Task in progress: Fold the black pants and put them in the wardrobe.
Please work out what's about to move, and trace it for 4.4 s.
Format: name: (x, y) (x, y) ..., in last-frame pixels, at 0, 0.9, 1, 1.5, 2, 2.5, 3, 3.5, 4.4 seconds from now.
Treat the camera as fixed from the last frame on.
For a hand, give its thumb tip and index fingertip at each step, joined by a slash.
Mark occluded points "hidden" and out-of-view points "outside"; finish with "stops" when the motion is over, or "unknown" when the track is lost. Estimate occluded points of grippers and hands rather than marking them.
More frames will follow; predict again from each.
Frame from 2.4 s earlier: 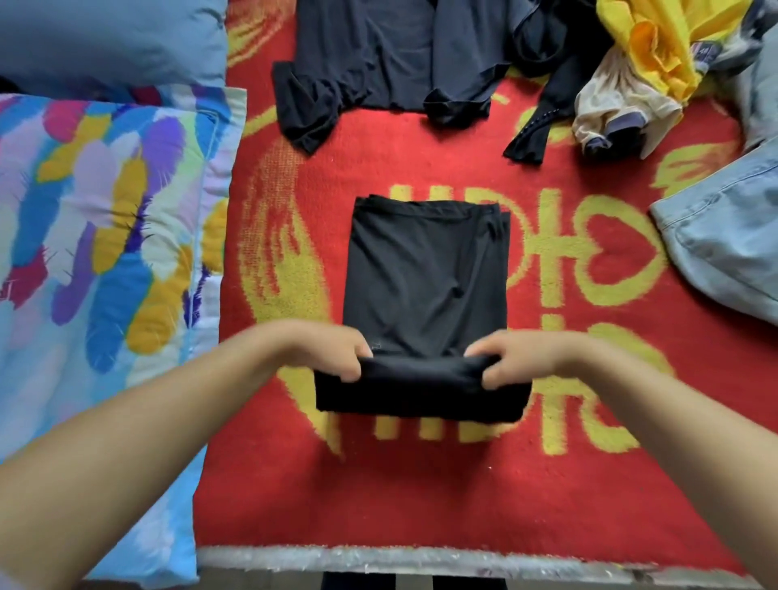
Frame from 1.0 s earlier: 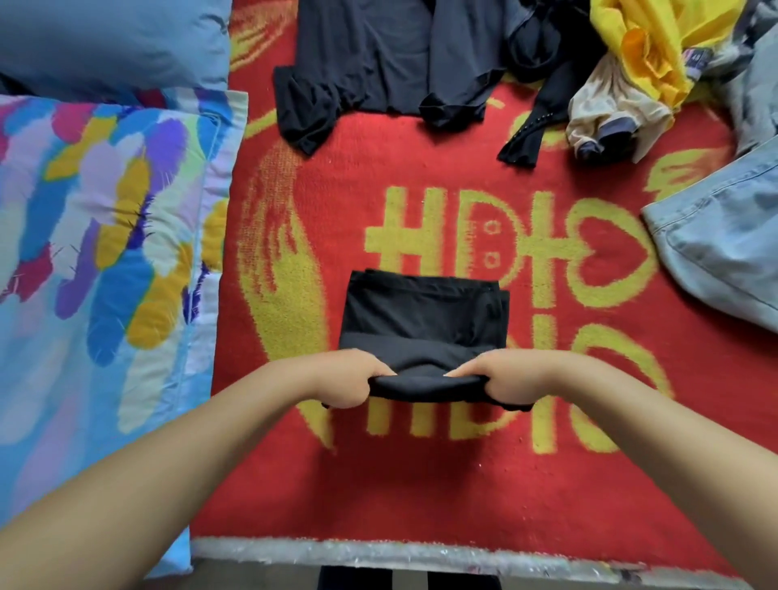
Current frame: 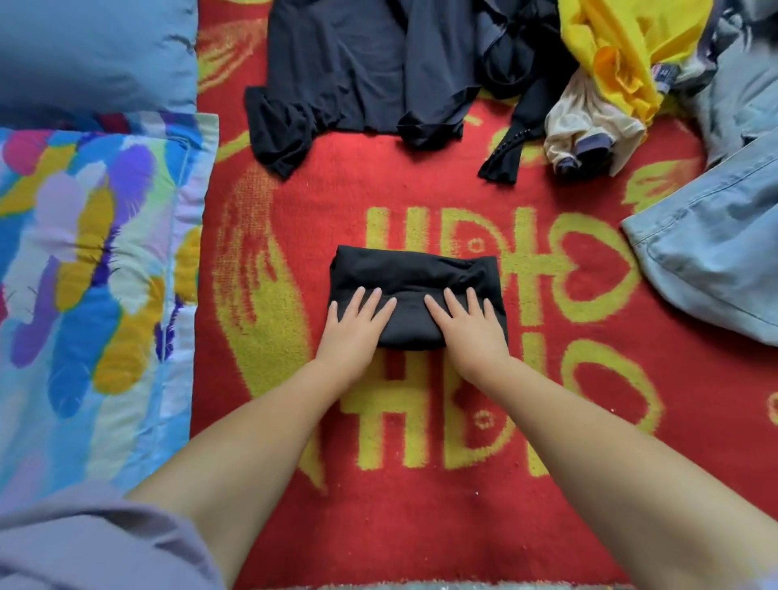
black folded pants: (416, 298) outside hidden hidden hidden outside outside outside hidden

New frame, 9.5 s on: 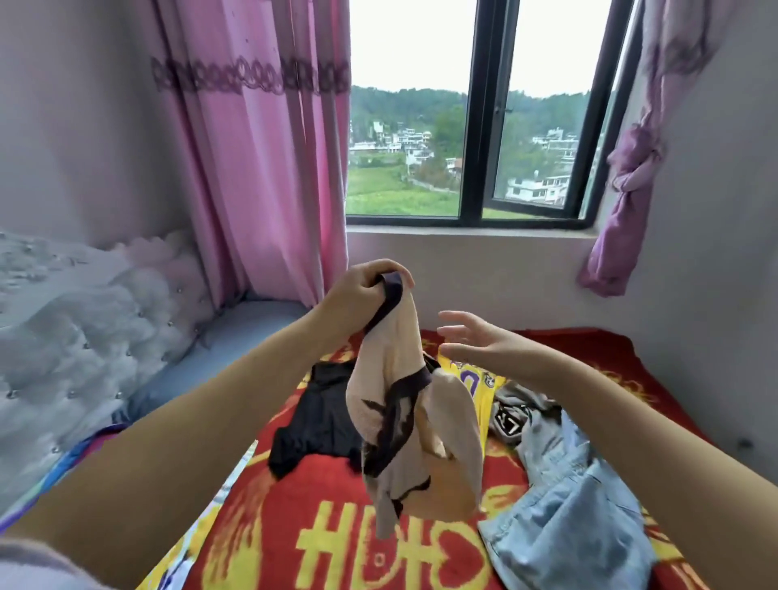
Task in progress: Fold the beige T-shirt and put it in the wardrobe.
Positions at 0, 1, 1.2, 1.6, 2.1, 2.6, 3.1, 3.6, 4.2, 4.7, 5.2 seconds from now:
beige T-shirt with dark trim: (401, 408) (439, 474) (443, 458) (422, 426) (412, 447) (392, 459) (383, 422) (442, 441) (385, 434) (384, 438) (407, 429)
left hand: (386, 283)/(410, 286) (426, 321)/(439, 325) (387, 298)/(400, 302) (322, 302)/(345, 305) (322, 291)/(330, 315) (362, 278)/(363, 300) (392, 283)/(409, 264) (362, 373)/(359, 385) (335, 280)/(315, 311) (396, 261)/(410, 289) (401, 328)/(407, 322)
right hand: (434, 347)/(427, 322) (441, 342)/(450, 358) (486, 383)/(481, 390) (529, 317)/(523, 326) (515, 358)/(500, 344) (468, 304)/(480, 330) (408, 278)/(410, 289) (450, 307)/(442, 308) (497, 280)/(496, 300) (388, 250)/(386, 294) (432, 309)/(417, 319)

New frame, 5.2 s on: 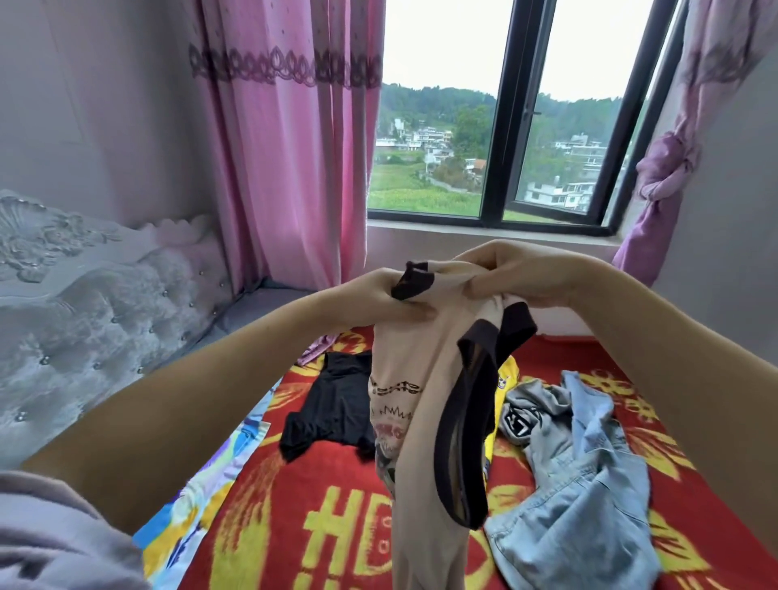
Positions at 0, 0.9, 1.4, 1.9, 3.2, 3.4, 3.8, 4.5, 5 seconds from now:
beige T-shirt with dark trim: (432, 414) (351, 349) (361, 588) (359, 570) (358, 574) (359, 573) (359, 572) outside (366, 584)
left hand: (430, 316)/(436, 310) (341, 294)/(339, 277) outside outside (313, 580)/(314, 582) outside outside outside outside
right hand: (463, 299)/(447, 307) (386, 299)/(395, 275) outside outside (379, 571)/(386, 551) (393, 570)/(390, 553) outside (405, 577)/(406, 577) outside

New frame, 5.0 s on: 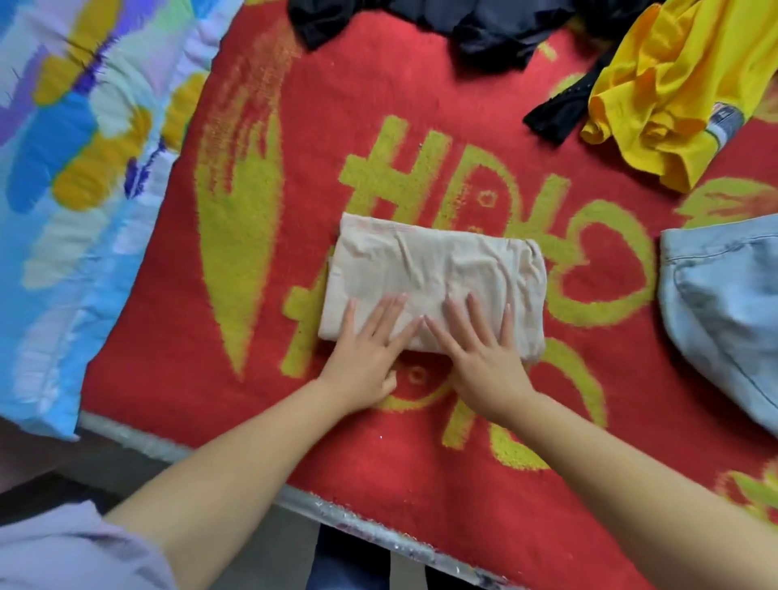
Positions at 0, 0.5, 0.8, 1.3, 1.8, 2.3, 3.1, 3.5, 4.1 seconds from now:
beige T-shirt with dark trim: (435, 286) (448, 253) (582, 119) hidden hidden hidden outside outside outside
left hand: (395, 375)/(417, 314) (368, 263)/(413, 222) (418, 122)/(508, 32) unknown
right hand: (464, 383)/(434, 320) (522, 278)/(475, 225) (739, 185)/(656, 44) unknown

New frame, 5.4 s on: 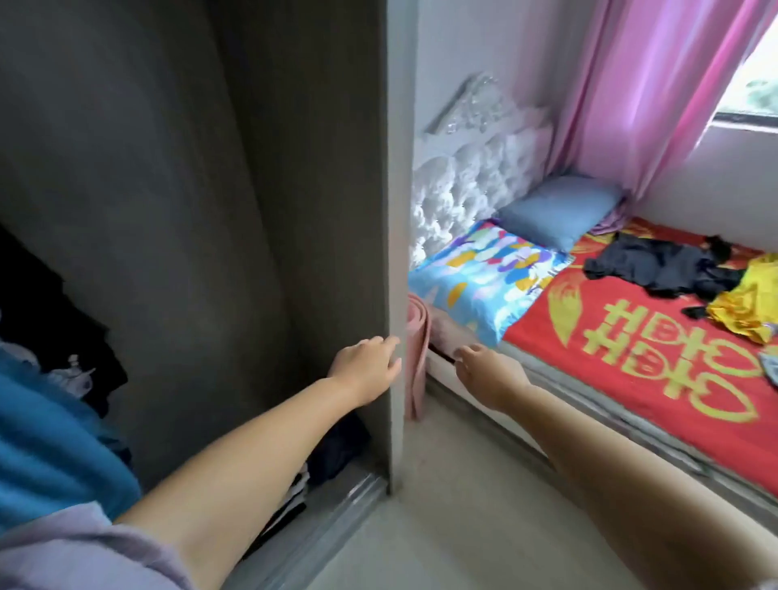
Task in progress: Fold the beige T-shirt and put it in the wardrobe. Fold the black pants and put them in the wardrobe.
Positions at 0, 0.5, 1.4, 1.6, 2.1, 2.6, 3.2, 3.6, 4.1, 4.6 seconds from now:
dark charcoal garment: (650, 264) (650, 264) (650, 264) (650, 264) (650, 264) (650, 264) (649, 274) (697, 223) outside outside
left hand: (398, 352)/(396, 336) (679, 337)/(673, 320) (711, 289)/(708, 287) (720, 306)/(717, 306) (653, 310)/(656, 303) (629, 295)/(640, 287) (622, 329)/(620, 329) (706, 267)/(703, 266) (766, 168)/(765, 179) outside
right hand: (453, 360)/(454, 356) outside/(769, 372) outside outside/(771, 342) (683, 341)/(679, 341) (667, 340)/(664, 337) (666, 342)/(667, 332) (690, 281)/(678, 276) outside outside

